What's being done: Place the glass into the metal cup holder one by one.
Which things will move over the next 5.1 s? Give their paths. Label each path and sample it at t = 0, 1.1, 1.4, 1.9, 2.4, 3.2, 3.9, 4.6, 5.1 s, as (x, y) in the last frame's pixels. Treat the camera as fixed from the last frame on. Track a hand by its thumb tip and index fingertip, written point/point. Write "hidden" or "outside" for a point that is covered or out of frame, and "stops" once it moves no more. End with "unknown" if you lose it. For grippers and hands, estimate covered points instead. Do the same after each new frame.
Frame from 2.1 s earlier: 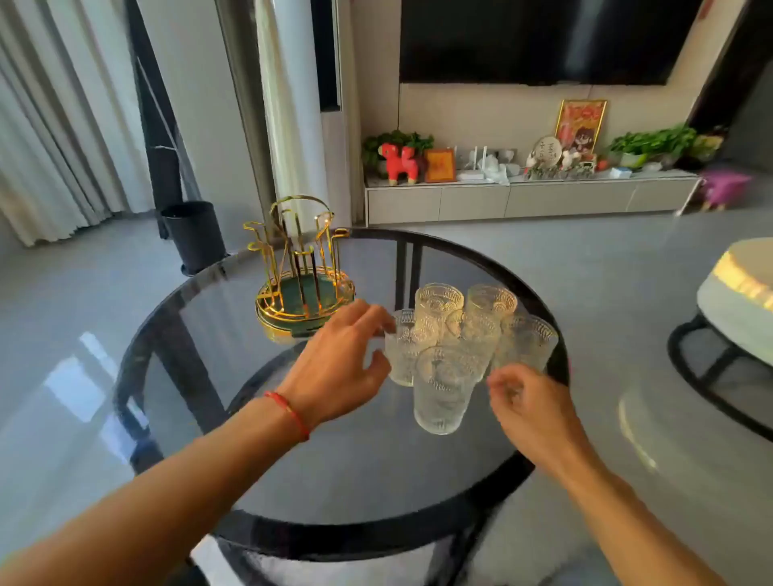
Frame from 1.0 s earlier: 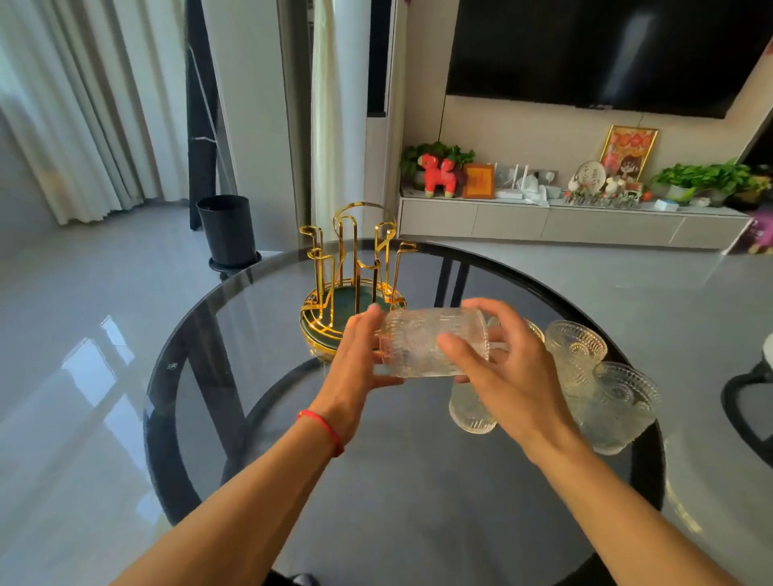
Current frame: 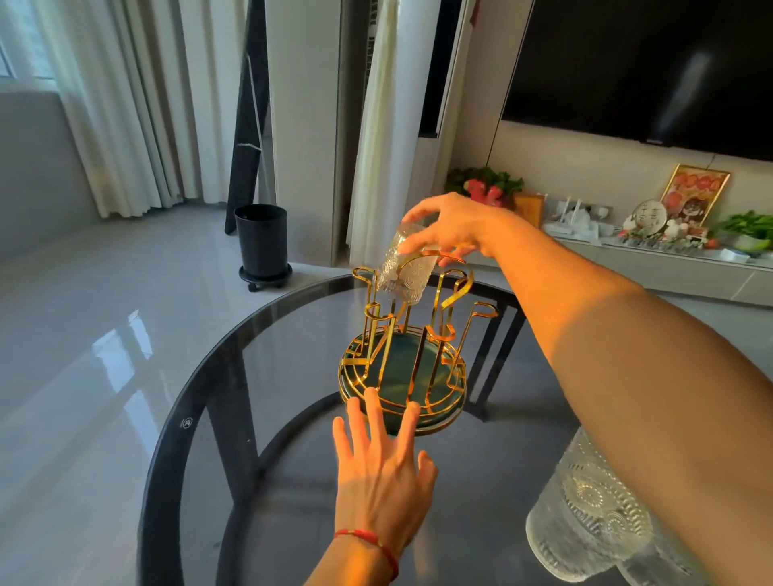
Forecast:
clear patterned glass: (408, 262) (406, 287) stops
clear patterned glass: (583, 514) (583, 514) (583, 514) (549, 526) (482, 452) (506, 246) (451, 295) stops
left hand: (425, 458)/(408, 407) (444, 476)/(449, 409) (620, 556)/(594, 458) (606, 532)/(533, 427) (472, 442)/(462, 413) (430, 456)/(411, 403) (431, 454)/(411, 402) (455, 479)/(442, 421) outside/(591, 523)
right hand: (401, 257)/(401, 227) (534, 375)/(516, 357) (594, 498)/(580, 469) (591, 479)/(573, 458) (517, 457)/(502, 433) (505, 239)/(531, 209) (461, 309)/(434, 265) (575, 456)/(553, 417) (667, 558)/(724, 508)

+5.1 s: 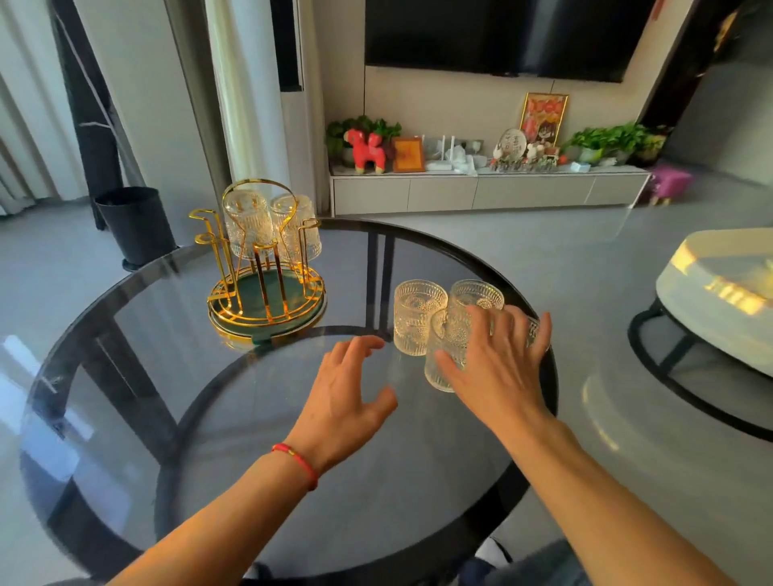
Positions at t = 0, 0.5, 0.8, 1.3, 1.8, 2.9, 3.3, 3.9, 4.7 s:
clear patterned glass: (453, 349) (378, 364) (324, 337) (272, 259) (177, 178) (205, 235) stops
clear patterned glass: (531, 340) (531, 340) (531, 340) (531, 340) (531, 340) (531, 340) (531, 340) (513, 353) (379, 350)
left hand: (391, 389)/(383, 346) (405, 387)/(382, 320) (310, 320)/(306, 302) (240, 306)/(260, 302) (277, 352)/(264, 313) (280, 357)/(264, 316) (331, 335)/(329, 307) (381, 388)/(381, 343) (378, 373)/(358, 319)
right hand: (440, 356)/(473, 316) (378, 409)/(374, 329) (351, 319)/(347, 300) (286, 235)/(293, 211) (140, 149)/(161, 123) (206, 222)/(203, 207) (344, 331)/(335, 310) (485, 349)/(548, 320) (367, 391)/(377, 304)

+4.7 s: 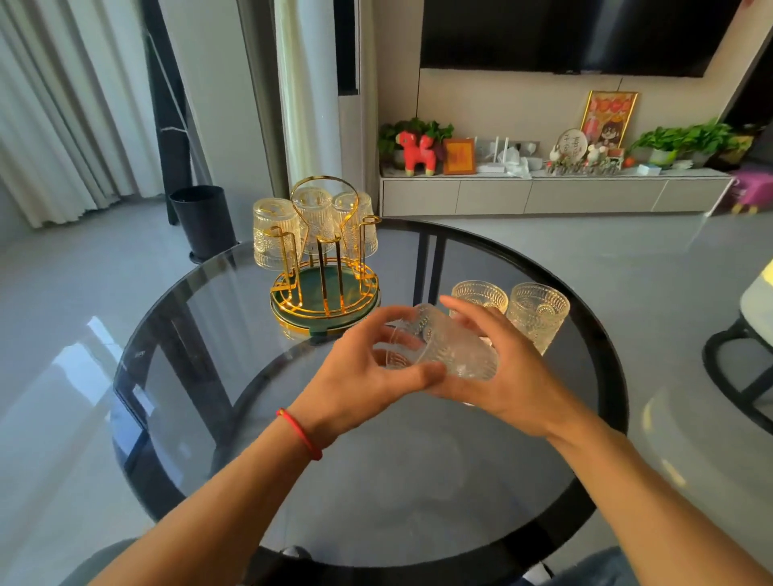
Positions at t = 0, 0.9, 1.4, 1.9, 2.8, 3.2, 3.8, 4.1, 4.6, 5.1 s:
clear patterned glass: (443, 347) (277, 205) (281, 254) stops
clear patterned glass: (535, 317) (535, 317) (535, 317) (535, 317) (533, 318) (546, 295) (394, 318) (388, 224) (357, 226) (352, 247)
left hand: (442, 369)/(420, 314) (355, 365)/(345, 314) (350, 364)/(342, 317) (355, 345)/(351, 315) (465, 387)/(463, 345) (459, 364)/(445, 338) (379, 313)/(377, 299) (361, 352)/(356, 312) (361, 363)/(357, 333) (362, 361)/(356, 339)
right hand: (429, 386)/(439, 301) (271, 186)/(293, 149) (257, 232)/(281, 206) (270, 240)/(286, 225) (503, 338)/(567, 302) (513, 314)/(561, 274) (418, 312)/(422, 296) (404, 218)/(428, 179) (360, 213)/(380, 182) (349, 242)/(363, 206)

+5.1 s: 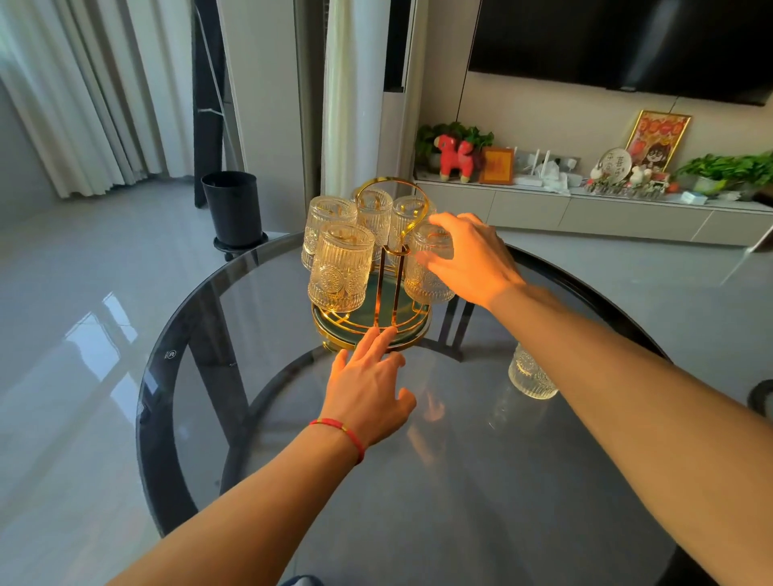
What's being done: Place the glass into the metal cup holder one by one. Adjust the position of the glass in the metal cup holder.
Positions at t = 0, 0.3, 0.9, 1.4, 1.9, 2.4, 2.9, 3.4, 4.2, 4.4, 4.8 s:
clear patterned glass: (534, 370) (534, 370) (532, 349) (456, 348) (437, 244) (398, 261) (390, 280) stops
left hand: (416, 388)/(407, 361) (426, 385)/(415, 350) (471, 386)/(454, 343) (443, 332)/(432, 313) (418, 385)/(403, 331) (422, 388)/(402, 339) (423, 385)/(406, 332) (420, 383)/(407, 343) stops
right hand: (416, 253)/(432, 214) (495, 307)/(512, 272) (507, 377)/(535, 328) (487, 348)/(472, 327) (435, 243)/(457, 180) (380, 243)/(400, 208) (378, 262)/(396, 239) (472, 284)/(471, 260) (433, 251)/(449, 221) (438, 248)/(457, 215) (438, 248)/(454, 215)

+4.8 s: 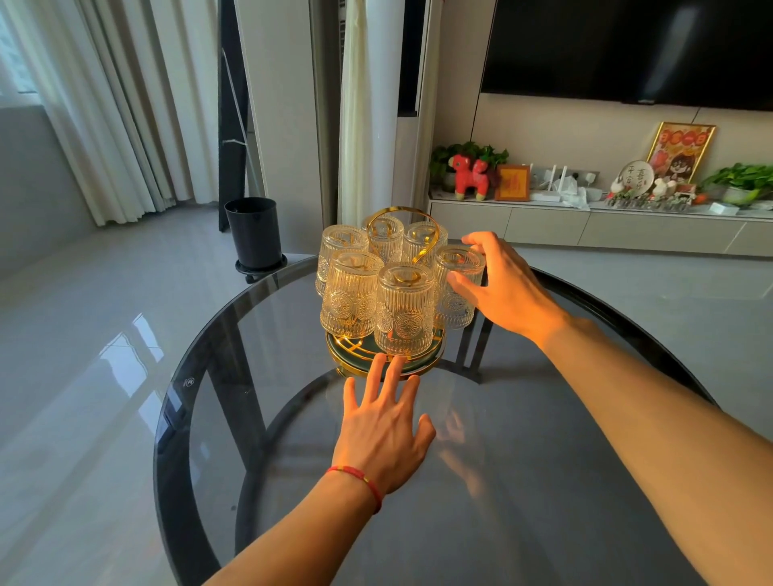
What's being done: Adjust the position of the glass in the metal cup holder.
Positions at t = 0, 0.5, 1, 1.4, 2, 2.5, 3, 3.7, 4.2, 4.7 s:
clear patterned glass: (384, 239) (384, 239) (384, 239) (384, 239) (384, 239) (381, 238) (376, 236) (370, 233) (367, 230) (354, 225)
clear patterned glass: (424, 243) (424, 243) (421, 241) (420, 241) (417, 235) (391, 227) stops
right hand: (449, 276)/(465, 242) (454, 230)/(450, 211) (431, 209)/(414, 236) (432, 208)/(418, 234) (430, 200)/(422, 229) (367, 174)/(372, 225) (362, 173)/(367, 225) (372, 174)/(371, 216) (371, 176)/(372, 218) (355, 216)/(342, 245)

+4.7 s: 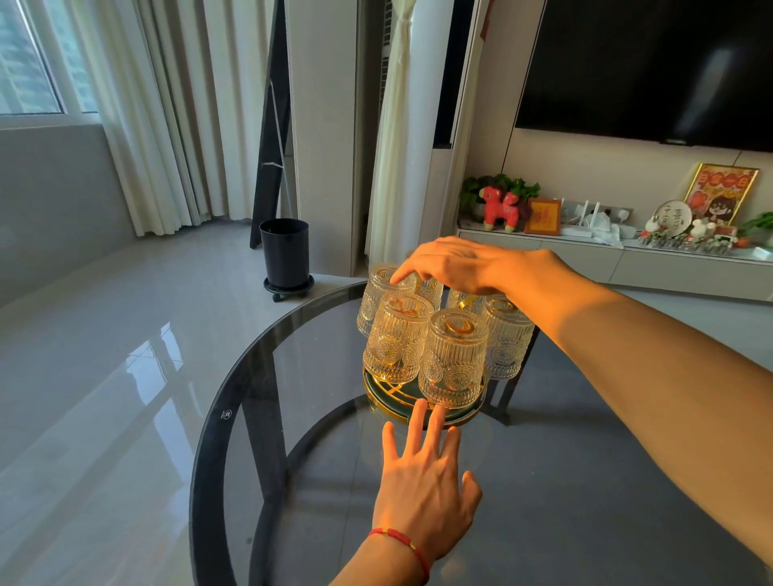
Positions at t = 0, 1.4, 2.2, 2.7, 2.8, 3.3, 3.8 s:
left hand: (475, 469)/(455, 426) (476, 468)/(456, 422) (474, 467)/(457, 417) (474, 467)/(458, 409) (476, 467)/(460, 409) (474, 469)/(454, 425) (476, 468)/(455, 419)
right hand: (409, 259)/(389, 284) (426, 264)/(388, 254) (403, 357)/(391, 294) (402, 366)/(382, 309) (401, 367)/(381, 309) (475, 340)/(468, 302) (472, 374)/(456, 327)

